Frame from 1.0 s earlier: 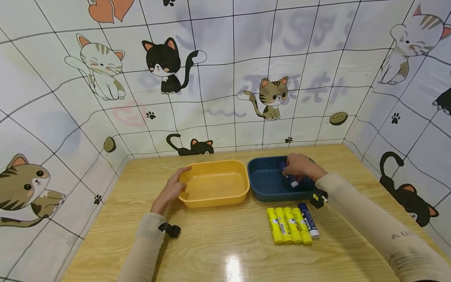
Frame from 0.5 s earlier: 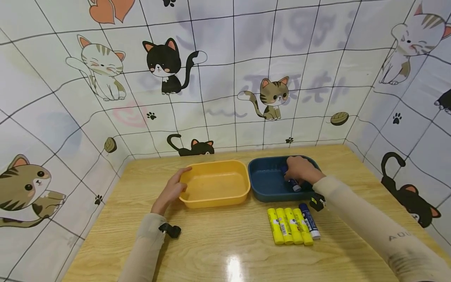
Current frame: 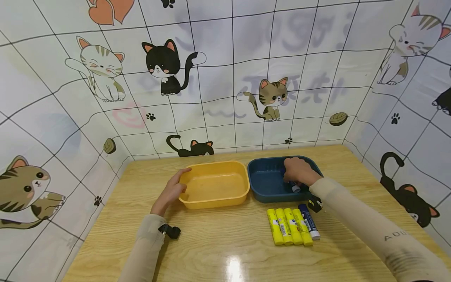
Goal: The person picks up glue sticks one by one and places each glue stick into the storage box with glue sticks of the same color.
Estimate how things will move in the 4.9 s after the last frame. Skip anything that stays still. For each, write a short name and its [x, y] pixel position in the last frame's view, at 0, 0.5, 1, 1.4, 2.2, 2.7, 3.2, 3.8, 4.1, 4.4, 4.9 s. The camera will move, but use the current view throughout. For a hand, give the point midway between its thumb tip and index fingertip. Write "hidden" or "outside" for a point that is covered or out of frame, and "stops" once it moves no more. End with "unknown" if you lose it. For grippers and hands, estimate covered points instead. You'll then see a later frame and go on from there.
right hand: [289, 177] [292, 175] [294, 177] [294, 178] [300, 173] [303, 188] [308, 207] [309, 215] [312, 218] stops

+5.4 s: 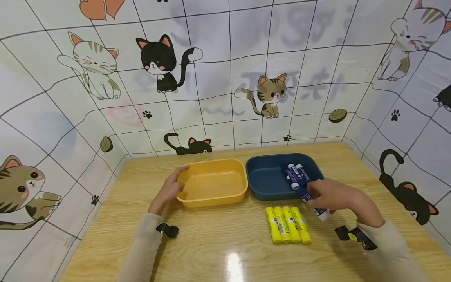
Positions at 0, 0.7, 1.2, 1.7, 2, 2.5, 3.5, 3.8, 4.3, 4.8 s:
dark blue glue stick: [312, 203] [298, 179] [290, 168] [284, 165] [284, 167] [283, 174] [283, 179] [279, 176] stops
right hand: [309, 204] [296, 174] [289, 163] [284, 160] [283, 164] [282, 166] [282, 171] [280, 172] [290, 191] [303, 213]

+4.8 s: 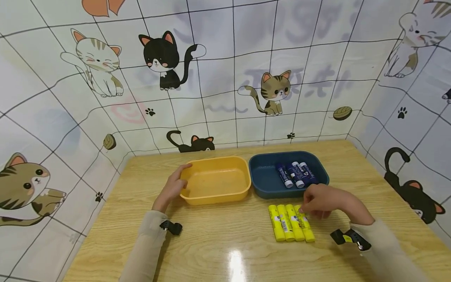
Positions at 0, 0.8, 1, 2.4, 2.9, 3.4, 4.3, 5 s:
yellow glue stick: [304, 223] [304, 223] [304, 222] [307, 214] [301, 201] [289, 190] [261, 160] [239, 155]
right hand: [306, 212] [304, 217] [304, 215] [304, 210] [299, 199] [288, 185] [260, 152] [239, 148]

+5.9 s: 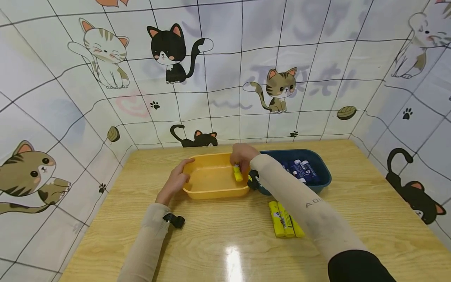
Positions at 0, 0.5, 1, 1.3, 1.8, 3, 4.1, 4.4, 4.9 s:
right hand: [237, 164] [239, 170] [238, 169] [237, 161] [247, 155] [284, 186] [295, 211] stops

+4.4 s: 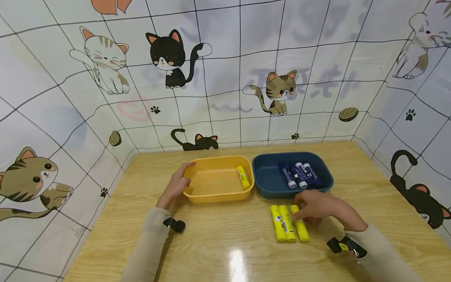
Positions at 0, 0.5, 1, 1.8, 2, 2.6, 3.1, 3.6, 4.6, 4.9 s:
yellow glue stick: [300, 223] [302, 224] [304, 224] [306, 223] [305, 221] [301, 211] [297, 201] [293, 192] [269, 172] [259, 166]
right hand: [296, 212] [299, 212] [297, 216] [298, 219] [297, 216] [294, 205] [293, 193] [291, 183] [267, 163] [259, 158]

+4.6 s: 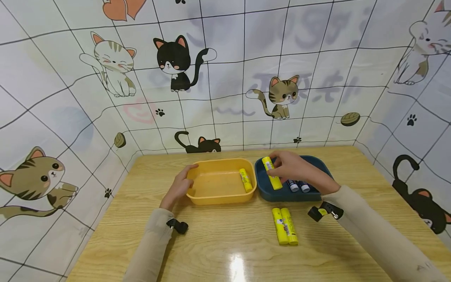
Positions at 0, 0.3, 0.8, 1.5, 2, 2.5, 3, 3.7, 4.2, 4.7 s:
yellow glue stick: [272, 173] [263, 167] [251, 167] [240, 166] [236, 173] [237, 179] [238, 184] [239, 185] [239, 185] [239, 181]
right hand: [270, 165] [262, 160] [250, 161] [239, 159] [236, 168] [238, 171] [237, 177] [238, 175] [239, 176] [241, 167]

